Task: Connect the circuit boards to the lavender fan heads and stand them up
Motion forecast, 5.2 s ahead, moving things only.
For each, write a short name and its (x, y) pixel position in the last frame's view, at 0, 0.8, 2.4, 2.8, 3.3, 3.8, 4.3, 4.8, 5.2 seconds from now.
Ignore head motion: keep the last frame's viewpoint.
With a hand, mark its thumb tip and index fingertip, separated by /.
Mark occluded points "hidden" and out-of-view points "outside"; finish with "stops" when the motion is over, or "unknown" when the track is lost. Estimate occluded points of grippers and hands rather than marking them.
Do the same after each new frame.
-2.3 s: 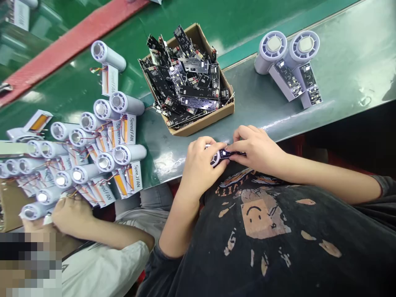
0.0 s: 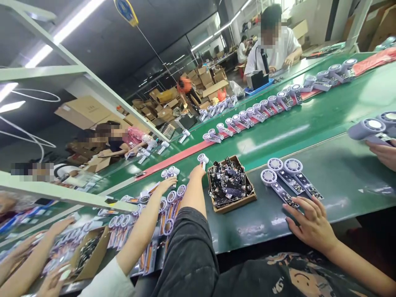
lavender fan with orange battery: (203, 161) (212, 235) (237, 223) stops
black circuit board: hidden hidden hidden (235, 237) (227, 236) (224, 239) (225, 237) (223, 234) (226, 241)
left hand: (209, 159)/(205, 164) (220, 255)/(215, 241) unknown
right hand: (290, 214)/(285, 207) (248, 195)/(244, 195) (250, 231)/(246, 229) (245, 217)/(245, 220) (241, 240)/(233, 238) (236, 231)/(237, 230) (235, 233)/(237, 233) stops

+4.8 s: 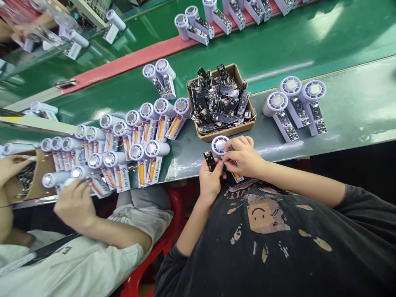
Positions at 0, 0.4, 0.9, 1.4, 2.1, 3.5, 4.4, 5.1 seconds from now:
black circuit board: (210, 161) (212, 167) (219, 169) (221, 168) (220, 172) (219, 170) (220, 166) (221, 168)
left hand: (223, 160)/(215, 162) (217, 170)/(211, 158) (220, 173)/(221, 159) (223, 174)/(222, 159) (219, 177)/(225, 167) (224, 169)/(222, 168) (222, 167)/(218, 163) (222, 171)/(220, 162)
right hand: (225, 160)/(226, 163) (226, 159)/(226, 161) (224, 158)/(227, 162) (222, 158)/(229, 162) (233, 150)/(227, 151) (225, 164)/(226, 166) (224, 161)/(227, 164) (233, 161)/(230, 162)

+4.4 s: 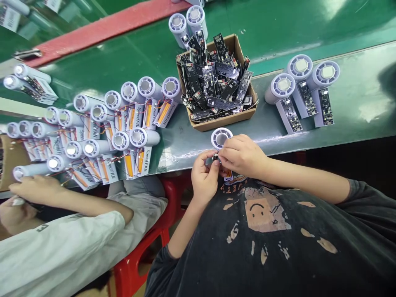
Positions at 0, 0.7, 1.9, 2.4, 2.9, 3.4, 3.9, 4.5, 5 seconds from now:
right hand: (220, 154)/(223, 156) (231, 153)/(227, 155) (222, 159)/(219, 157) (223, 156)/(220, 157) (221, 157)/(218, 156) (219, 151)/(223, 154) (221, 152)/(222, 155) stops

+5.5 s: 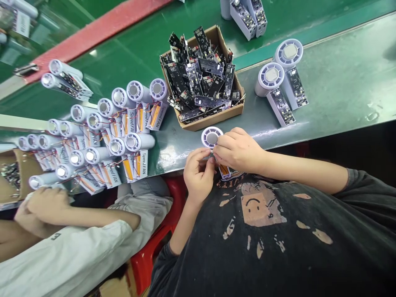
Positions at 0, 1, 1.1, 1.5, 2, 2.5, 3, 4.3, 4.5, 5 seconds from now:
black circuit board: (209, 157) (211, 157) (209, 158) (209, 157) (209, 157) (211, 158) (213, 161) (227, 159) (226, 153) (227, 151)
left hand: (212, 159)/(211, 153) (209, 158)/(211, 150) (211, 158)/(214, 153) (210, 156)/(212, 157) (212, 159)/(209, 154) (213, 162)/(214, 151) (213, 164)/(216, 153) (214, 153)/(218, 151) (211, 150)/(213, 146) (219, 154)/(215, 148)
right hand: (213, 152)/(221, 152) (216, 150)/(215, 151) (215, 152)/(213, 152) (215, 153)/(211, 153) (218, 150)/(221, 153) (220, 149)/(222, 153) (221, 150)/(223, 154) (225, 168)/(222, 170) (226, 158)/(223, 160) (224, 148)/(226, 155)

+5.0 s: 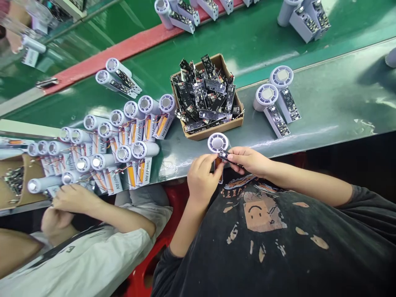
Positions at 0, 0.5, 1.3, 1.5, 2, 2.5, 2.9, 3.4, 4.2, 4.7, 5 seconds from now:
lavender fan with orange battery: (218, 153) (217, 149) (216, 149) (215, 150) (216, 150) (221, 152) (221, 152) (221, 154) (230, 158) stops
black circuit board: (228, 158) (227, 159) (226, 161) (226, 161) (228, 160) (236, 152) (237, 153) (237, 150) (236, 155) stops
left hand: (220, 160)/(217, 155) (219, 157)/(217, 156) (214, 155)/(216, 159) (214, 161)/(216, 153) (212, 164)/(217, 155) (215, 167)/(222, 151) (218, 167)/(221, 154) (210, 156)/(216, 148) (225, 154)/(228, 139) (221, 162)/(226, 144) (224, 161)/(225, 145)
right hand: (225, 155)/(226, 161) (225, 157)/(229, 163) (222, 160)/(229, 163) (224, 160)/(229, 164) (225, 157)/(227, 162) (234, 152)/(232, 149) (235, 156)/(232, 148) (239, 150)/(236, 149) (242, 158)/(239, 156) (241, 159)/(238, 158) (239, 162)/(237, 161)

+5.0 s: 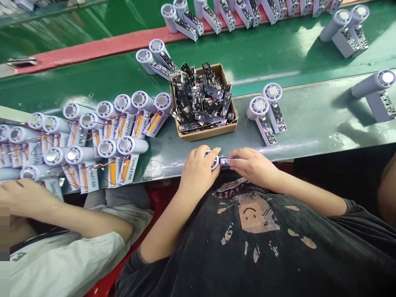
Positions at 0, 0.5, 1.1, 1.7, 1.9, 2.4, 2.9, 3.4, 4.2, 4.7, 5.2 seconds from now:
lavender fan with circuit board: (262, 117) (262, 117) (262, 117) (262, 117) (262, 117) (294, 94) (315, 91) stops
lavender fan with circuit board: (275, 105) (275, 105) (275, 105) (275, 105) (275, 105) (313, 87) (331, 91) stops
lavender fan with orange battery: (222, 162) (220, 161) (221, 159) (251, 142) (252, 139) (282, 108) (301, 101) stops
black circuit board: (230, 160) (227, 158) (232, 156) (257, 148) (258, 144) (284, 117) (296, 117) stops
lavender fan with orange battery: (159, 112) (159, 112) (159, 112) (159, 112) (159, 112) (159, 112) (164, 118) (202, 153) (210, 151) (211, 149) (231, 143)
black circuit board: hidden hidden hidden hidden hidden hidden hidden hidden (228, 100) (225, 155) (241, 153)
pair of lavender fans with batteries: (120, 158) (120, 158) (120, 158) (120, 158) (120, 158) (120, 158) (120, 158) (120, 158) (120, 158) (135, 158) (169, 152)
left hand: (216, 164)/(218, 149) (222, 165)/(222, 152) (221, 163)/(222, 156) (219, 166)/(217, 147) (216, 157)/(218, 144) (175, 134)/(176, 126) (167, 134)/(155, 121) (213, 171)/(215, 158) (196, 160)/(191, 147) (150, 169)/(115, 162) (189, 161)/(152, 149)
right hand: (232, 166)/(229, 165) (228, 161)/(229, 162) (230, 164)/(228, 160) (258, 156)/(257, 152) (252, 147)/(257, 136) (276, 117)/(288, 99) (244, 139)/(245, 124) (223, 160)/(217, 153) (230, 111)/(226, 111) (229, 150)/(229, 152) (247, 151)/(245, 151)

